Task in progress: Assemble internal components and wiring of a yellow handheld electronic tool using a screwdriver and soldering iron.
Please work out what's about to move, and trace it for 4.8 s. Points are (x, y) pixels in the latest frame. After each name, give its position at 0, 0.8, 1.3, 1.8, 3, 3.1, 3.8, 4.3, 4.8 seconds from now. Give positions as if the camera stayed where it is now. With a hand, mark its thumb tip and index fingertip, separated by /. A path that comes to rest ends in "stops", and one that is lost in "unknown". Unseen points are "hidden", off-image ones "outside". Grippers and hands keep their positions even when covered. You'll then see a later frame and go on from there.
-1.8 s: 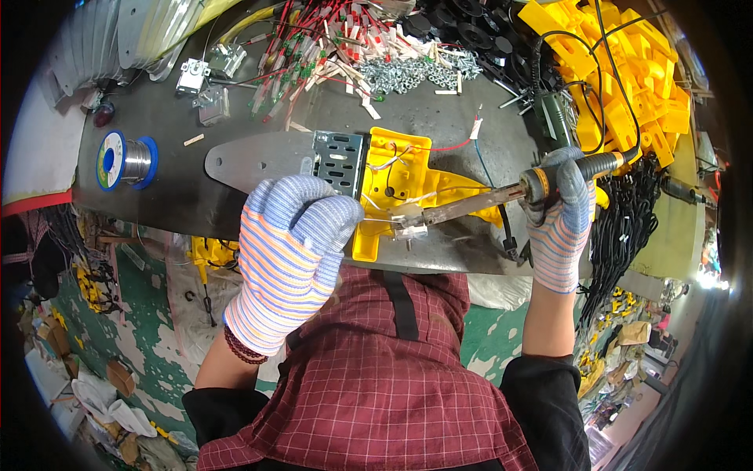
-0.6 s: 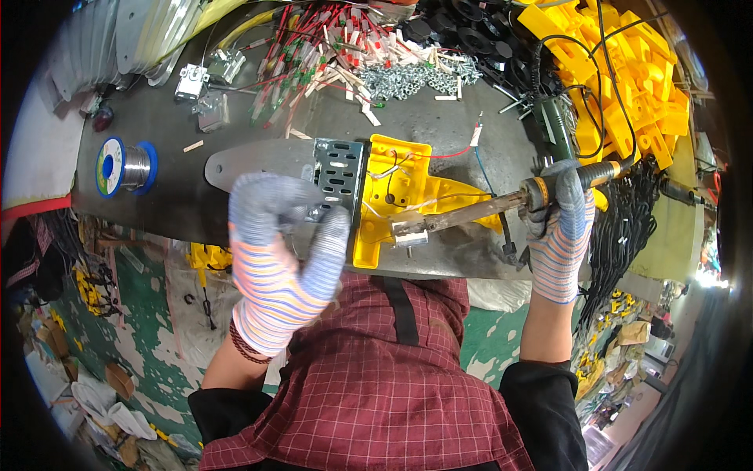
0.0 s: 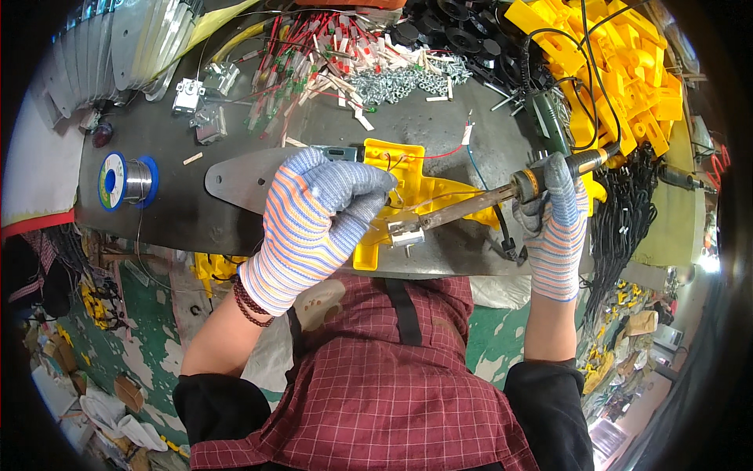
left hand: (372, 196)/(386, 180) (376, 219)/(379, 212) (378, 226)/(384, 215) (370, 227)/(381, 221) (373, 233)/(379, 225) (372, 232)/(380, 224) (377, 227)/(381, 221) (376, 226)/(380, 218) (356, 215)/(372, 200)
right hand: (553, 159)/(542, 165) (558, 161)/(553, 171) (561, 170)/(551, 165) (570, 171)/(558, 160) (566, 171)/(557, 166) (567, 171)/(557, 167) stops

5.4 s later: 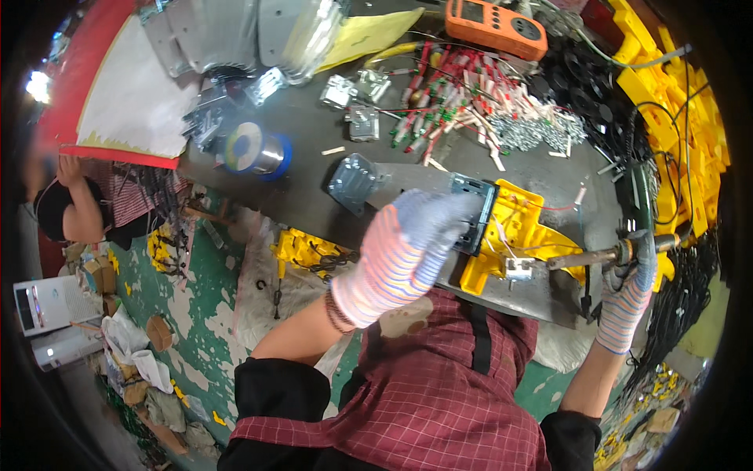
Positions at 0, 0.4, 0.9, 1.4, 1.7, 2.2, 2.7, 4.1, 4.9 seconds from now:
soldering iron: (614, 253) (613, 254) (606, 256) (604, 265) (603, 268) (603, 273) (604, 275) (607, 271) (607, 269)
perforated metal bracket: (352, 184) (322, 139) (317, 121) stops
left hand: (457, 227)/(468, 198) (325, 189)/(329, 176) (456, 215)/(468, 201) (474, 246)/(486, 234) (475, 245)/(485, 233) (480, 253)/(491, 242) (484, 258)/(497, 248) (559, 209)/(548, 201) (525, 245)/(526, 234)
right hand: (648, 239)/(636, 238) (648, 241)/(639, 235) (643, 243)/(638, 238) (641, 255)/(635, 249) (642, 256)/(635, 252) (642, 262)/(635, 259) (642, 266)/(637, 261) (642, 261)/(639, 252) (645, 260)/(641, 250)

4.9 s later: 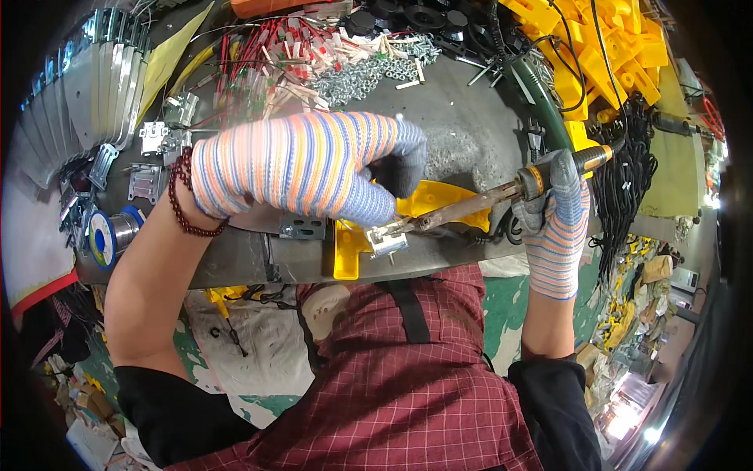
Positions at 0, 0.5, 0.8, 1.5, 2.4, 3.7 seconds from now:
soldering iron: (519, 186) (527, 183) (514, 180) (534, 169) outside outside
left hand: (395, 211)/(395, 195) (398, 222)/(394, 190) (401, 221)/(392, 193) (393, 228)/(378, 189) (409, 236)/(388, 195) (386, 225)/(381, 195)
right hand: (564, 159)/(555, 149) (571, 156)/(559, 152) (556, 150)/(546, 147) (568, 143)/(556, 136) outside (382, 271)/(415, 260)

